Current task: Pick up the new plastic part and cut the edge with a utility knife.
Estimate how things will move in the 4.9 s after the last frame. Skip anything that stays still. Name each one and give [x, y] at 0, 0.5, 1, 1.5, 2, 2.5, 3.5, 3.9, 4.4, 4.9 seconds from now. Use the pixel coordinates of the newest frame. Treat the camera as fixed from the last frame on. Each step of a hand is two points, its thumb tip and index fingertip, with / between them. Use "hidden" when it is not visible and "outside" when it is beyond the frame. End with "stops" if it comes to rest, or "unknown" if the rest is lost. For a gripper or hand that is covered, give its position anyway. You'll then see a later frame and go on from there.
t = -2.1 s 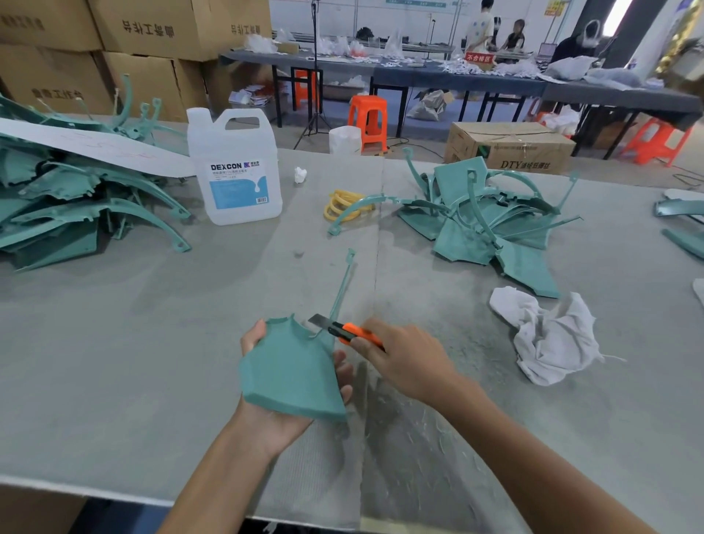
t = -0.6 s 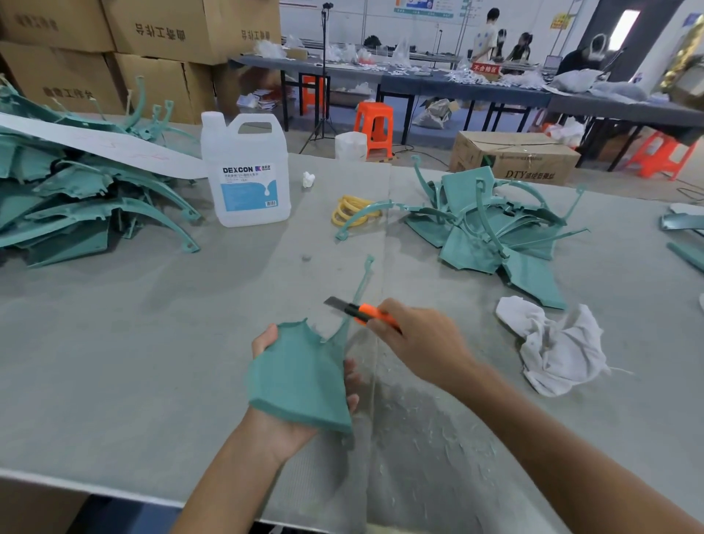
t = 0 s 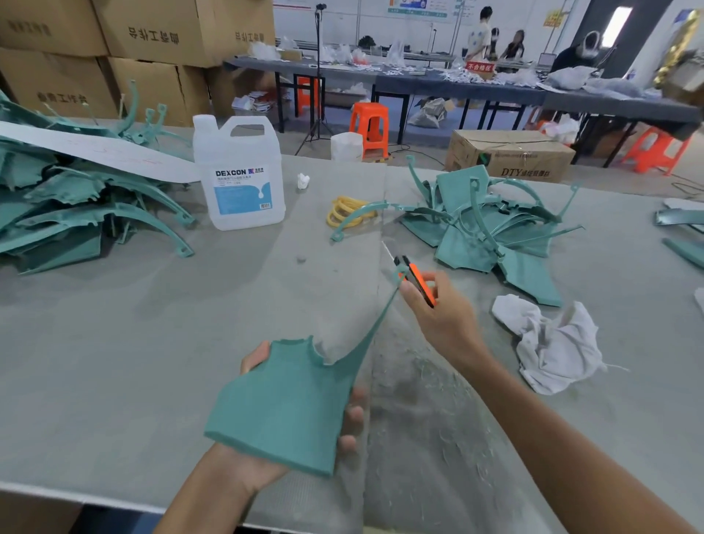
teal plastic part with curved arm: [294, 386] [297, 393] [278, 372] [262, 360] [266, 349] stops
orange utility knife: [417, 282] [435, 306] [447, 322] [436, 341] [431, 346] [427, 342] [439, 354] [441, 351] [443, 356] [444, 344]
right hand: [405, 281]/[412, 288] [405, 304]/[410, 300] [417, 313]/[423, 312] [433, 341]/[444, 347] [429, 345]/[440, 350] [426, 338]/[438, 344] [437, 354]/[428, 342] [438, 352]/[426, 338] [443, 351]/[427, 343] [443, 343]/[439, 340]

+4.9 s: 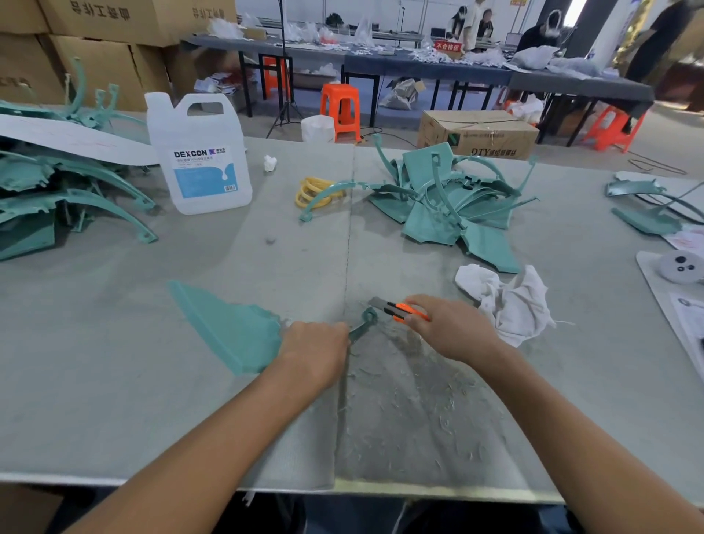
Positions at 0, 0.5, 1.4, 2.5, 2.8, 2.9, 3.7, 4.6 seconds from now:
teal plastic part with curved arm: [238, 330] [239, 328] [242, 332] [294, 343] [310, 336] [314, 333] stops
orange utility knife: [409, 312] [387, 320] [389, 262] [477, 315] [452, 325] [430, 319] [379, 343] [383, 335]
left hand: [344, 331]/[338, 332] [342, 334]/[338, 330] [340, 332]/[339, 330] [276, 351]/[286, 321] [292, 336]/[296, 312] [293, 329]/[304, 306] [302, 328]/[290, 306] [301, 328]/[291, 307]
right hand: [408, 310]/[405, 309] [384, 314]/[404, 325] [387, 259]/[406, 271] [448, 341]/[451, 319] [435, 339]/[445, 341] [423, 345]/[417, 323] [376, 348]/[378, 354] [379, 340]/[384, 345]

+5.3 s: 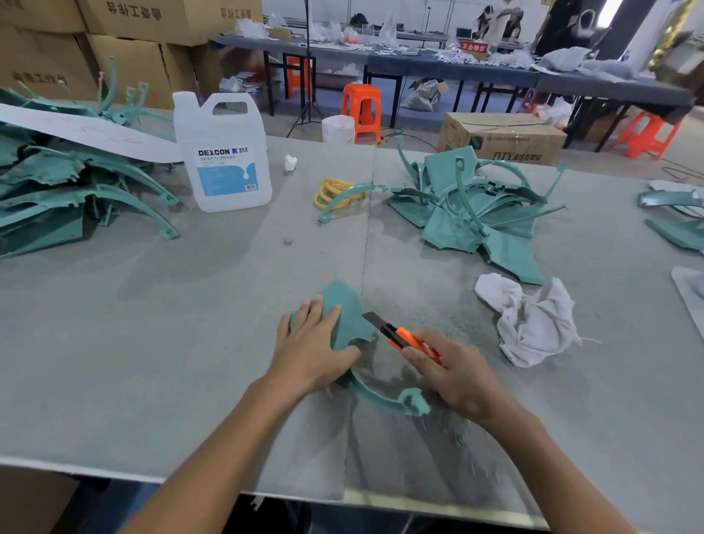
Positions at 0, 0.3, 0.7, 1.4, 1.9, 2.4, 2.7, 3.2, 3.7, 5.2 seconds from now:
teal plastic part with curved arm: [339, 328] [337, 329] [338, 328] [339, 328] [339, 326] [341, 326] [340, 329] [332, 322] [330, 320] [316, 310]
orange utility knife: [409, 341] [404, 350] [404, 349] [409, 347] [409, 348] [416, 336] [411, 341] [420, 337] [405, 349] [383, 323]
left hand: [354, 345]/[336, 301] [346, 346]/[334, 300] [346, 348]/[332, 301] [347, 347]/[331, 301] [345, 346]/[331, 300] [345, 348]/[331, 301] [345, 349]/[331, 302] [334, 358]/[347, 337] [312, 372]/[320, 319] [296, 363]/[309, 313]
right hand: [406, 348]/[409, 352] [402, 356]/[404, 356] [403, 355]/[409, 357] [407, 352]/[412, 354] [405, 349]/[412, 352] [410, 337]/[419, 351] [407, 341]/[416, 352] [416, 338]/[419, 346] [401, 354]/[408, 361] [378, 331]/[375, 335]

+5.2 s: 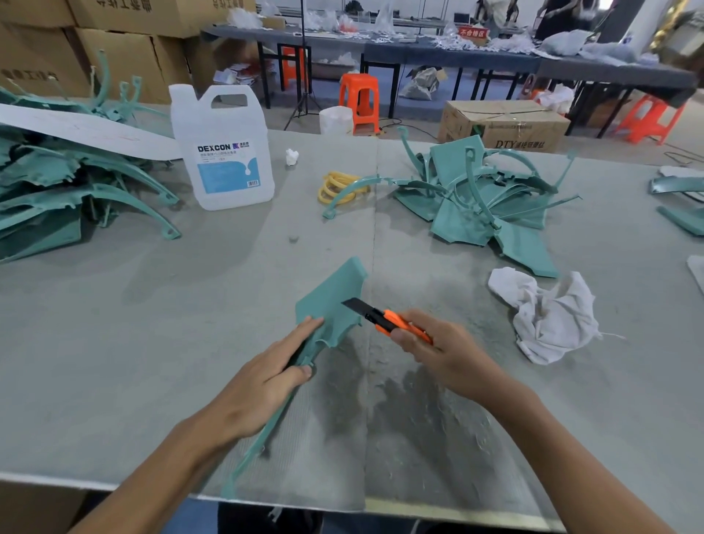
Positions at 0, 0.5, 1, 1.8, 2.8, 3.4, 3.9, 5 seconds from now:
teal plastic part with curved arm: [328, 312] [328, 312] [357, 308] [372, 317] [374, 324] [367, 324] [360, 316] [416, 321]
orange utility knife: [398, 324] [396, 284] [401, 269] [435, 315] [443, 310] [436, 313] [450, 307] [506, 257]
left hand: [309, 367]/[321, 315] [306, 373]/[321, 339] [324, 378]/[333, 342] [361, 338]/[380, 296] [364, 341]/[380, 311] [360, 340]/[374, 309] [355, 333]/[372, 311] [378, 361]/[376, 355]
right hand: [393, 332]/[390, 336] [392, 290]/[393, 293] [376, 278]/[392, 279] [430, 327]/[429, 330] [440, 313]/[440, 326] [433, 321]/[428, 330] [445, 305]/[441, 324] [474, 299]/[471, 275]

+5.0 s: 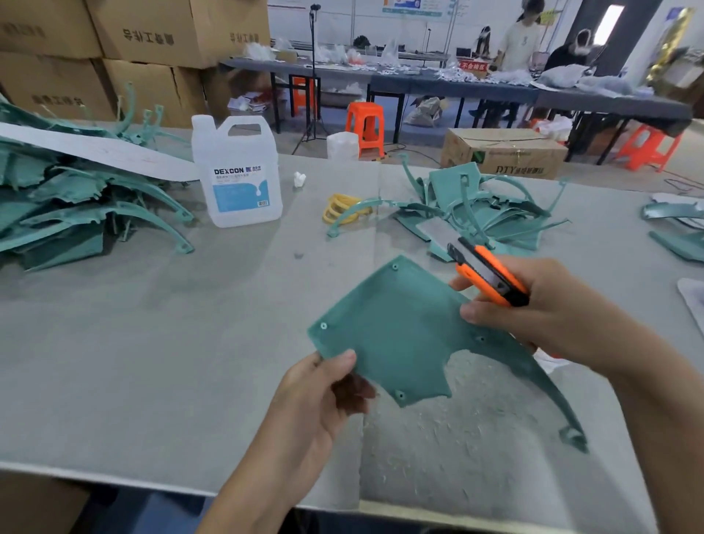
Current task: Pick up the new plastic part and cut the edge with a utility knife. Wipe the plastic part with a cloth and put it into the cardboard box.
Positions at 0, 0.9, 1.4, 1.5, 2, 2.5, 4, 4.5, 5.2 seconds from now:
teal plastic part with curved arm: [407, 328] [370, 347] [383, 352] [384, 351] [365, 376] [382, 352] [321, 328] [292, 317] [308, 353]
orange utility knife: [486, 272] [350, 360] [410, 297] [392, 296] [319, 356] [345, 302] [462, 295] [497, 393] [497, 393]
white cloth: [550, 360] [550, 360] [550, 360] [550, 360] [550, 360] [550, 360] [550, 360] [550, 360] [491, 296]
left hand: [371, 363]/[371, 359] [366, 379]/[379, 381] [364, 383]/[377, 384] [363, 383]/[376, 384] [359, 385]/[377, 391] [360, 384]/[372, 384] [303, 378]/[316, 365] [269, 361]/[284, 352] [285, 384]/[291, 366]
right hand: [459, 310]/[456, 288] [350, 354]/[351, 343] [417, 288]/[419, 295] [399, 285]/[399, 286] [342, 330]/[349, 337] [378, 263]/[378, 278] [454, 294]/[453, 303] [499, 328]/[512, 306] [488, 277]/[493, 257]

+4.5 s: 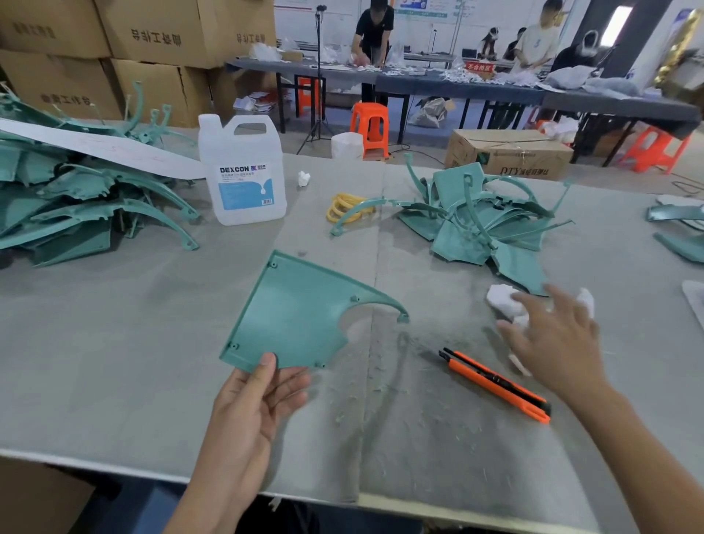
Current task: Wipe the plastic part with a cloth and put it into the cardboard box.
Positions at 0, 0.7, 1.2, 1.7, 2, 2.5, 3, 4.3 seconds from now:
teal plastic part with curved arm: [295, 313] [310, 348] [347, 319] [320, 360] [315, 344] [365, 349] [349, 368] [320, 345]
white cloth: [528, 310] [491, 293] [287, 330] [347, 310] [341, 315] [430, 338] [411, 309] [320, 386]
left hand: [273, 355]/[287, 347] [288, 378]/[294, 360] [293, 345]/[340, 333] [292, 339]/[336, 317] [309, 337]/[331, 313] [384, 413]/[349, 316] [326, 358]/[354, 340] [298, 342]/[352, 348]
right hand: [500, 327]/[513, 305] [489, 276]/[494, 256] [296, 344]/[283, 322] [358, 303]/[353, 289] [358, 311]/[353, 288] [395, 327]/[380, 325] [406, 296]/[401, 314] [320, 412]/[317, 391]

